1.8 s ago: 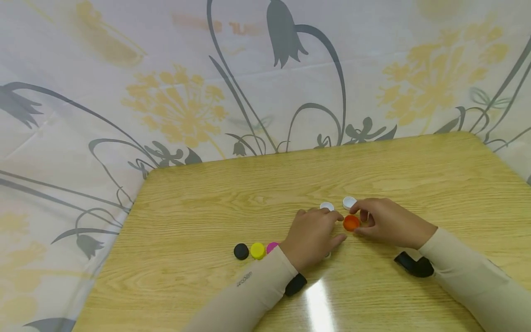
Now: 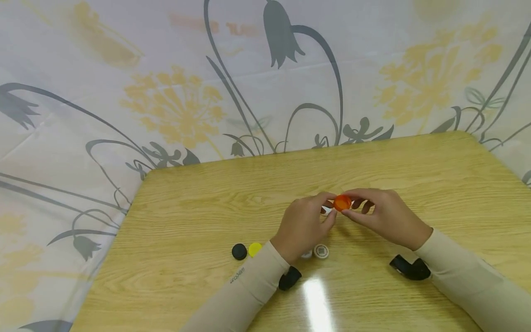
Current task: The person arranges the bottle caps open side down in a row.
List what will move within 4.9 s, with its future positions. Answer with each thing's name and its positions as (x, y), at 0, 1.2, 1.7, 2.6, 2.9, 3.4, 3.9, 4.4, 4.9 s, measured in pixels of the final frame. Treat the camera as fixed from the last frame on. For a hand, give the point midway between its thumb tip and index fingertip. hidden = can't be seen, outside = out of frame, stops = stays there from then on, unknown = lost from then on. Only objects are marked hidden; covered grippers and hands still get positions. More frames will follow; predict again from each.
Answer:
orange bottle cap: (342, 203) (339, 201) (339, 203) (337, 216) (337, 222) (338, 234) (338, 243) (337, 245) (338, 248)
left hand: (338, 204) (337, 207) (339, 203) (337, 218) (336, 226) (337, 238) (337, 248) stops
right hand: (345, 206) (340, 203) (342, 201) (339, 219) (340, 226) (338, 239) (339, 246) (340, 249) (340, 250)

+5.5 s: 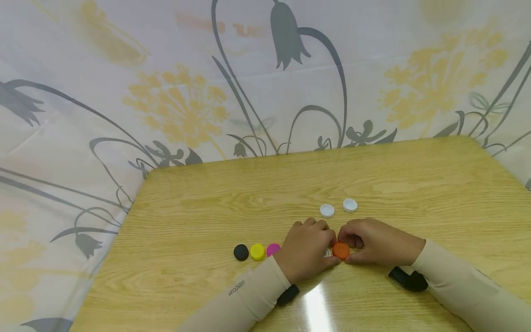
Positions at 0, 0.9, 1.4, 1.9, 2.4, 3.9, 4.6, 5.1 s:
white bottle cap with green logo: (327, 210) (327, 210) (327, 210) (327, 210) (328, 211) (329, 207) (330, 189) (330, 186)
left hand: (337, 253) (331, 225) (323, 202) (322, 206) (323, 210) (326, 207) (327, 192) (329, 191)
right hand: (344, 254) (347, 213) (338, 207) (334, 210) (334, 212) (333, 211) (333, 193) (333, 191)

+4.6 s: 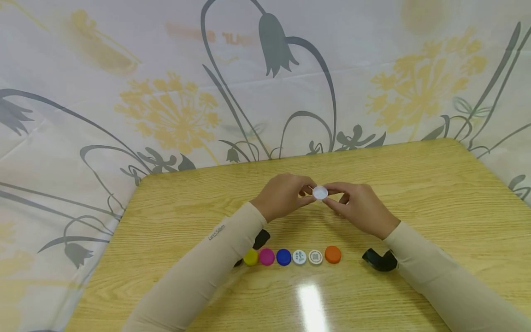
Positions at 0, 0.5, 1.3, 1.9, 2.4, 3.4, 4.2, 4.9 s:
white bottle cap with green logo: (319, 193) (320, 190) (321, 188) (320, 193) (324, 200) (347, 228) (349, 242) (349, 250)
left hand: (318, 195) (320, 194) (319, 196) (321, 194) (325, 203) (347, 229) (350, 245) (351, 253)
right hand: (323, 196) (323, 194) (324, 191) (325, 191) (328, 201) (350, 230) (353, 244) (352, 251)

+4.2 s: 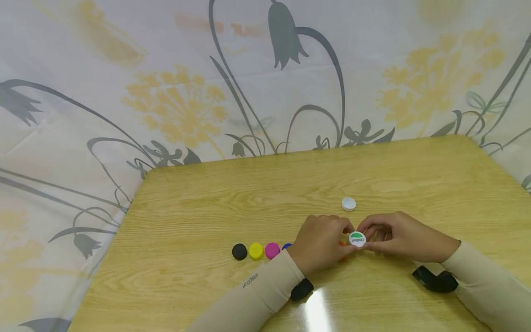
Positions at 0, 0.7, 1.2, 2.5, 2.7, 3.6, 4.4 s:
white bottle cap with green logo: (357, 239) (357, 247) (356, 249) stops
left hand: (358, 241) (358, 250) (356, 250) (355, 251) (356, 249) (347, 214) (343, 204)
right hand: (361, 240) (359, 247) (359, 250) (359, 251) (360, 250) (357, 208) (354, 205)

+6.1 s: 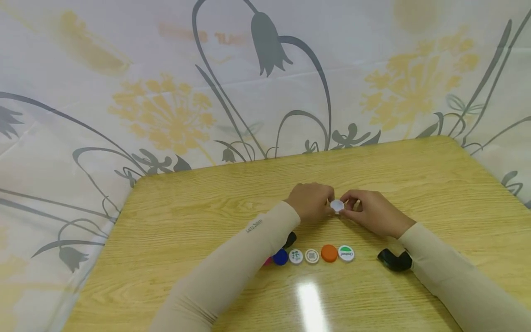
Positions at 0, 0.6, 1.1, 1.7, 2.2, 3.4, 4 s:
white bottle cap with blue logo: (337, 206) (335, 197) (336, 196) (337, 191) (338, 191) (339, 196) (349, 216)
left hand: (334, 207) (332, 200) (333, 200) (334, 198) (333, 197) (335, 198) (345, 217)
right hand: (341, 209) (339, 200) (338, 198) (340, 193) (340, 191) (339, 199) (348, 218)

